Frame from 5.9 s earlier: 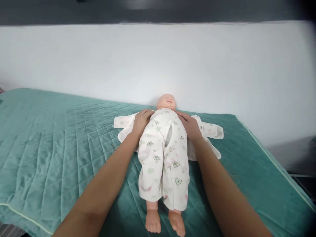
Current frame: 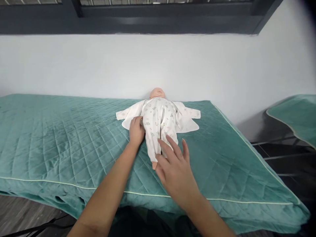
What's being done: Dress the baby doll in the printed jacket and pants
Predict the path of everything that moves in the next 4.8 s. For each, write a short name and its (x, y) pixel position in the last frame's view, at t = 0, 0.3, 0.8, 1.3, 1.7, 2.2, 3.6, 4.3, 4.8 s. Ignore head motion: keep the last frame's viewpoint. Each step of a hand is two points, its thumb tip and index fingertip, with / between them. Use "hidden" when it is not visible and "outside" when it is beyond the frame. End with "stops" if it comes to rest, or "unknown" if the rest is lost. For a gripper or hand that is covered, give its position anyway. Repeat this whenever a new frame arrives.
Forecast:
left hand: (141, 124)/(145, 117) (142, 120)/(143, 120) (145, 120)/(142, 127) (141, 120)/(139, 129) (143, 120)/(141, 128) (142, 120)/(141, 124) (141, 121)/(141, 126) (152, 138)/(155, 136) (157, 131)/(157, 127)
right hand: (158, 160)/(156, 160) (167, 165)/(157, 160) (164, 158)/(161, 160) (168, 169)/(164, 166) (175, 160)/(175, 154) (176, 160)/(173, 160) (175, 162)/(172, 160) (170, 134)/(167, 130) (167, 132)/(164, 128)

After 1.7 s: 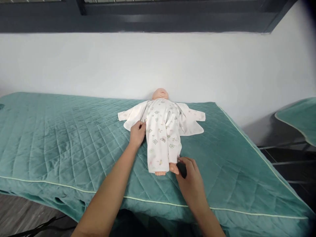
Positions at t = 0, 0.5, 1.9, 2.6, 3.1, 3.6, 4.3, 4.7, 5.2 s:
white printed baby pants: (163, 134) (163, 135) (164, 135) (166, 136) (166, 131) (162, 134) (163, 140) stops
left hand: (146, 122)/(144, 130) (144, 122)/(144, 125) (144, 123)/(144, 128) (154, 140)/(158, 138) (160, 134)/(160, 129) unknown
right hand: (178, 166)/(178, 158) (180, 167)/(178, 166) (179, 168)/(176, 166) (173, 137)/(170, 132) (171, 135)/(167, 131) (171, 139)/(166, 133) (192, 129)/(192, 126) (197, 113)/(199, 119) (172, 116)/(175, 126)

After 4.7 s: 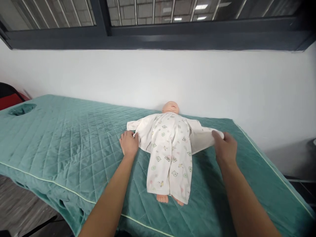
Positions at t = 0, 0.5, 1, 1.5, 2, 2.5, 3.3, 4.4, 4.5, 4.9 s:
white printed baby jacket: (170, 130) (172, 128) (170, 134) (170, 137) (171, 137) (171, 138) (171, 139) (171, 138) (171, 137) (171, 134)
left hand: (136, 133)/(135, 134) (171, 132)/(165, 136) (163, 114)/(164, 112) (170, 113)/(171, 114) (172, 111)/(173, 112) (172, 113)/(174, 110) (171, 116)/(176, 109) (168, 114)/(173, 113) (168, 114)/(172, 113) (171, 120)/(172, 120)
right hand: (210, 132)/(212, 139) (182, 134)/(184, 145) (175, 114)/(178, 117) (175, 115)/(177, 117) (174, 117)/(173, 116) (177, 115)/(173, 113) (176, 117)/(174, 115) (178, 119)/(171, 116) (180, 121)/(172, 116) (174, 123)/(177, 122)

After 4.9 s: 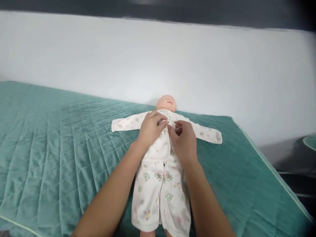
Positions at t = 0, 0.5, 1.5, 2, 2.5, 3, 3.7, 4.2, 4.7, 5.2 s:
white printed baby jacket: (165, 137) (167, 134) (166, 136) (165, 137) (164, 137) (166, 134) (164, 131) stops
left hand: (167, 121)/(168, 121) (168, 121)/(169, 122) (166, 122)/(169, 120) (167, 122)/(168, 119) (165, 122)/(167, 119) (166, 139)/(166, 138) (167, 135)/(166, 137) (167, 136)/(168, 138) (164, 139)/(166, 137) (163, 138)/(166, 136)
right hand: (171, 125)/(174, 123) (173, 122)/(172, 123) (168, 126)/(170, 121) (167, 128)/(168, 120) (167, 130)/(171, 126) (173, 138)/(174, 142) (169, 138)/(170, 137) (165, 141)/(167, 134) (165, 143)/(164, 134) (165, 143)/(164, 133)

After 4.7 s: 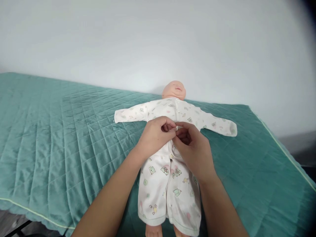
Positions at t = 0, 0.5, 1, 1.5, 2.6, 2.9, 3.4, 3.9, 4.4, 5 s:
white printed baby jacket: (173, 120) (173, 120) (173, 121) (171, 126) (172, 122) (170, 122) (172, 126) (173, 127) (173, 130) (172, 131)
left hand: (173, 131)/(176, 129) (172, 130)/(176, 128) (172, 130)/(175, 127) (144, 116)/(150, 107) (115, 117)/(118, 107) (116, 118)/(118, 107) (135, 151)/(135, 137) (143, 152)/(145, 147) (141, 152)/(142, 151) (135, 173)/(139, 169)
right hand: (174, 135)/(174, 125) (174, 135)/(173, 124) (179, 128)/(179, 124) (177, 134)/(176, 120) (224, 132)/(226, 127) (229, 137)/(227, 132) (194, 172)/(193, 158) (194, 164)/(192, 161) (199, 167)/(199, 167) (172, 225)/(172, 216)

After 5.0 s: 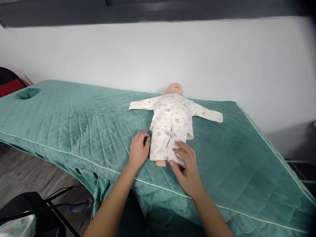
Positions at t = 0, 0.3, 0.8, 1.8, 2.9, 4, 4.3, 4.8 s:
left hand: (148, 139)/(150, 137) (150, 157)/(153, 155) (150, 157)/(151, 158) (149, 158)/(150, 160) (167, 161)/(170, 159) (160, 163)/(163, 160) (157, 165)/(162, 157) (149, 164)/(147, 156)
right hand: (172, 160)/(171, 152) (168, 159)/(166, 156) (169, 159)/(166, 158) (180, 159)/(178, 155) (184, 156)/(180, 158) (186, 160)/(181, 161) stops

